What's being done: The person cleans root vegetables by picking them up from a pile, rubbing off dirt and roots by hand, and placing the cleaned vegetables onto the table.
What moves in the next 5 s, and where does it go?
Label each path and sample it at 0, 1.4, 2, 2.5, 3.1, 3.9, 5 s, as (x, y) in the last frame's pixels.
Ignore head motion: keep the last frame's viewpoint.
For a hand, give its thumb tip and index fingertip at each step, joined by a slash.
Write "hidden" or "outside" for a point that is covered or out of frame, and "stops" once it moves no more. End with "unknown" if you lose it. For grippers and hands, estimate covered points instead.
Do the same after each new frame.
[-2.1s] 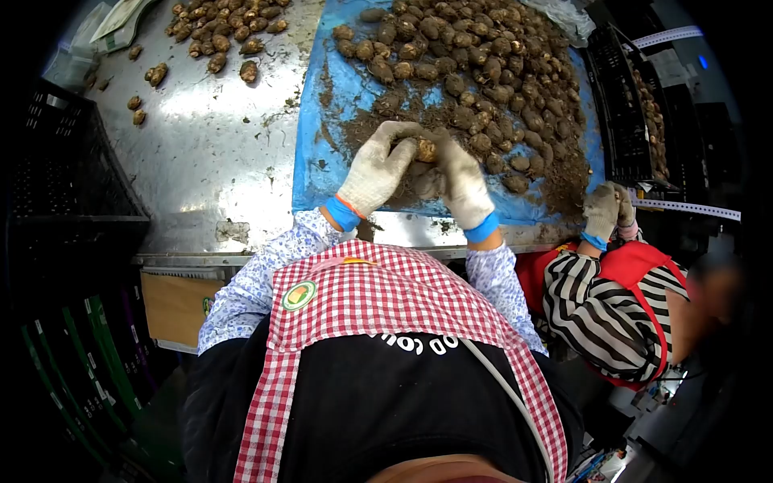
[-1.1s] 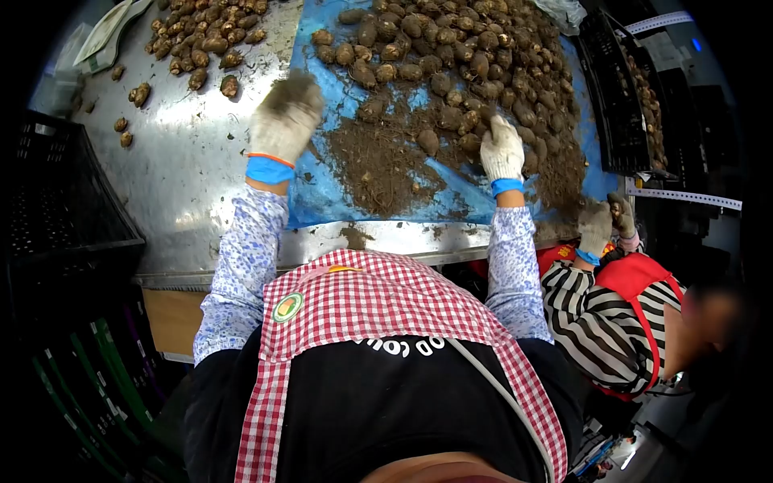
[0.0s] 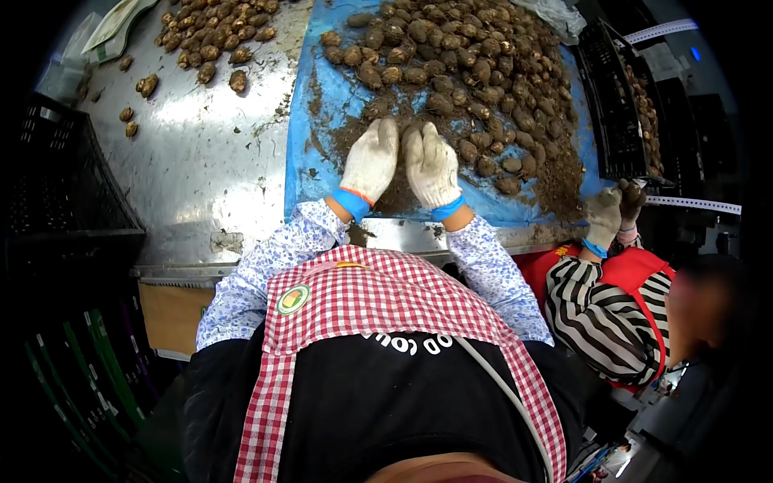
elongated taro root: hidden (397, 149) (416, 143) (398, 155) (419, 169) (394, 154) (399, 173)
left hand: (404, 133)/(395, 122) (379, 130)/(392, 157) (403, 139)/(401, 141) (374, 122)/(391, 142) (392, 149)/(403, 139) (357, 114)/(374, 126) (397, 139)/(400, 150)
right hand: (405, 146)/(409, 135) (411, 162)/(412, 128) (418, 150)/(416, 133) (406, 172)/(414, 141) (425, 133)/(413, 142) (403, 170)/(409, 139) (421, 157)/(422, 161)

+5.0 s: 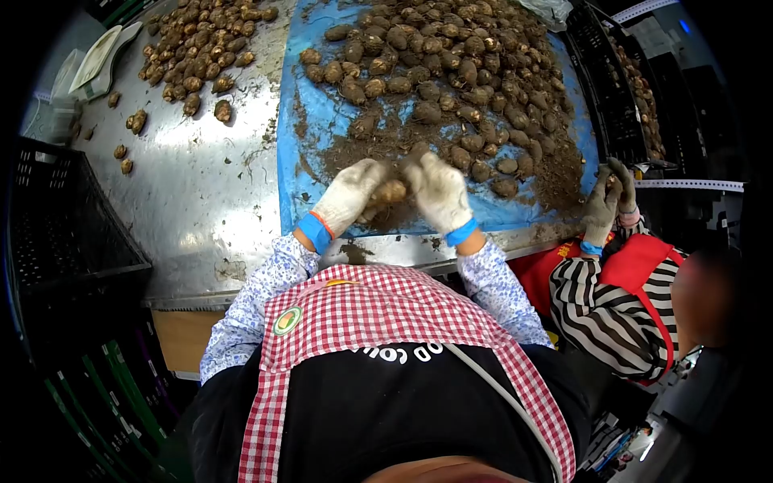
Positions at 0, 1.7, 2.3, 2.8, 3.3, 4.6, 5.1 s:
pale-tipped oval taro root: hidden hidden hidden hidden hidden (350, 176) (331, 165)
left hand: (381, 161)/(387, 170) (359, 146)/(362, 162) (345, 150)/(346, 138) (326, 148)/(338, 139) (338, 174)/(345, 157) (335, 166)/(351, 155) (319, 156)/(341, 153)
right hand: (410, 172)/(411, 176) (366, 170)/(371, 158) (360, 153)/(366, 150) (367, 152)/(353, 155) (352, 183)/(366, 177) (351, 191)/(362, 181) (377, 184)/(389, 176)

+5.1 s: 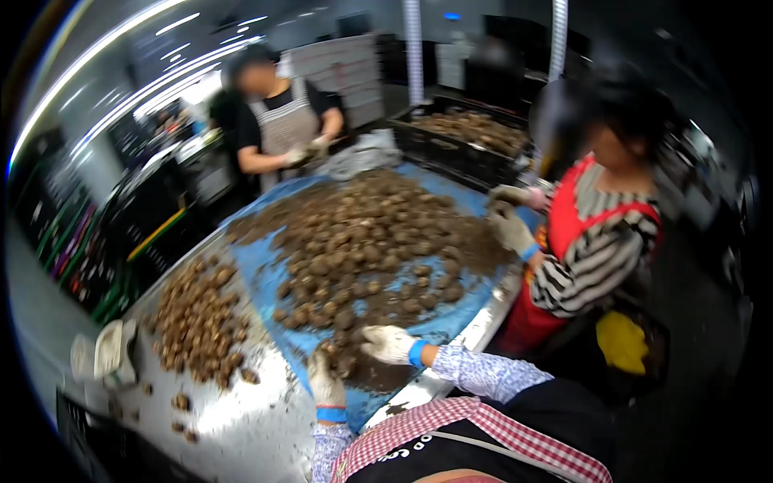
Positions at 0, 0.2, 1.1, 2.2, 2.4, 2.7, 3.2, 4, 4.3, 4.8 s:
pale-tipped oval taro root: (329, 353) (351, 343) (347, 338) (370, 333) (374, 332) (362, 343) (352, 351) (355, 357) (354, 365) (357, 364)
left hand: (318, 351)/(329, 344) (345, 341)/(353, 334) (359, 331)/(360, 323) (375, 333)/(385, 321) (387, 332)/(381, 318) (351, 339)/(363, 329) (332, 352)/(346, 342) (334, 350)/(349, 342) (333, 353)/(352, 351) (339, 357)/(347, 349)
right hand: (361, 348)/(367, 341) (363, 355)/(368, 350) (392, 343)/(400, 343) (401, 333)/(401, 330) (400, 331)/(400, 328) (385, 337)/(392, 336) (360, 353)/(372, 348) (366, 354)/(376, 342) (371, 360)/(381, 357) (364, 369)/(378, 365)

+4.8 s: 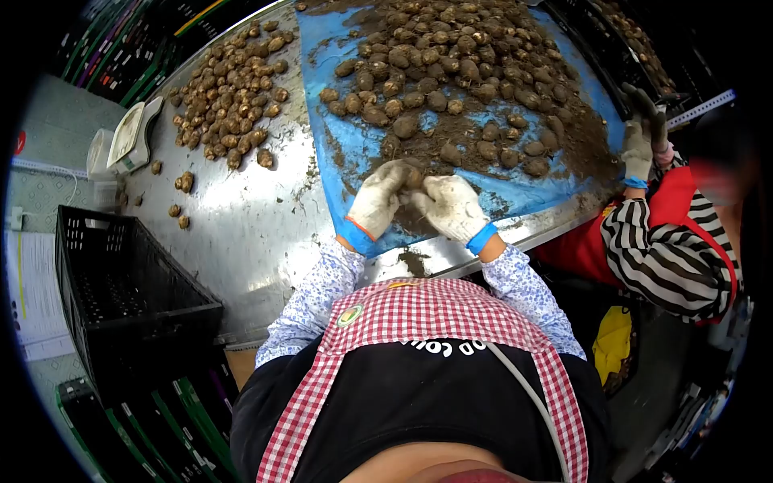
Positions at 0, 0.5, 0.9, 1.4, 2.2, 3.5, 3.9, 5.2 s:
pale-tipped oval taro root: (412, 179) (416, 183) (368, 192) (285, 134) stops
plump brown taro root: (451, 153) (451, 153) (451, 153) (446, 160) hidden hidden hidden (392, 176)
left hand: (397, 166)/(410, 158) (412, 180)/(413, 166) (351, 181)/(361, 176) (361, 144)/(363, 135) (393, 176)/(407, 176) (401, 165)/(413, 167) (414, 162)/(414, 145) (371, 152)/(410, 164)
right hand: (418, 192)/(436, 195) (430, 184)/(425, 170) (463, 173)/(476, 172) (449, 164)/(449, 147) (524, 121)/(516, 107) (416, 185)/(417, 161) (418, 167)/(414, 165) (445, 179)/(446, 163)

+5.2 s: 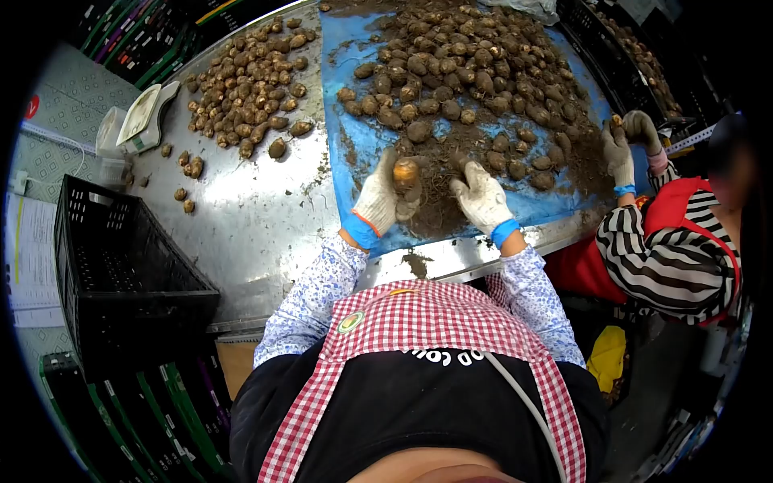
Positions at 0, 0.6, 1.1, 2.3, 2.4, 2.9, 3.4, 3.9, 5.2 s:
plump brown taro root: (406, 173) (421, 194) (426, 189) (435, 171) (435, 168) (438, 189) (429, 189) (438, 177) (440, 178)
left hand: (388, 148)/(424, 163) (411, 172)/(412, 165) (415, 167)/(410, 163) (434, 182)/(433, 166) (435, 183)/(431, 161) (435, 205)/(429, 169) (417, 177)/(419, 165) (416, 167)/(421, 164) (428, 175)/(426, 163)
right hand: (456, 181)/(458, 166) (421, 205)/(428, 178) (428, 202)/(424, 167) (445, 182)/(451, 158) (445, 175)/(451, 154) (446, 158)/(441, 158) (427, 203)/(433, 169) (439, 190)/(444, 161) (437, 193)/(445, 160)

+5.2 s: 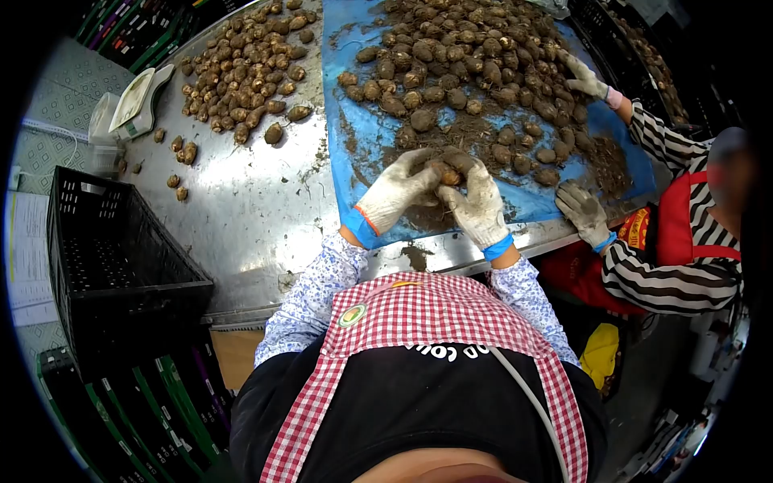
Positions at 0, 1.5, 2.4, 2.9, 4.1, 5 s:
plump brown taro root: (446, 174) (426, 172) (425, 184) (418, 180) hidden hidden
left hand: (433, 171)/(431, 157) (428, 192)/(413, 133) (420, 188)/(413, 141) (398, 168)/(422, 151) (429, 133)/(447, 146) (412, 136)/(430, 133)
right hand: (442, 189)/(452, 156) (436, 170)/(436, 151) (432, 161)/(437, 153) (428, 185)/(443, 179) (450, 163)/(455, 140) (446, 134)/(444, 128)

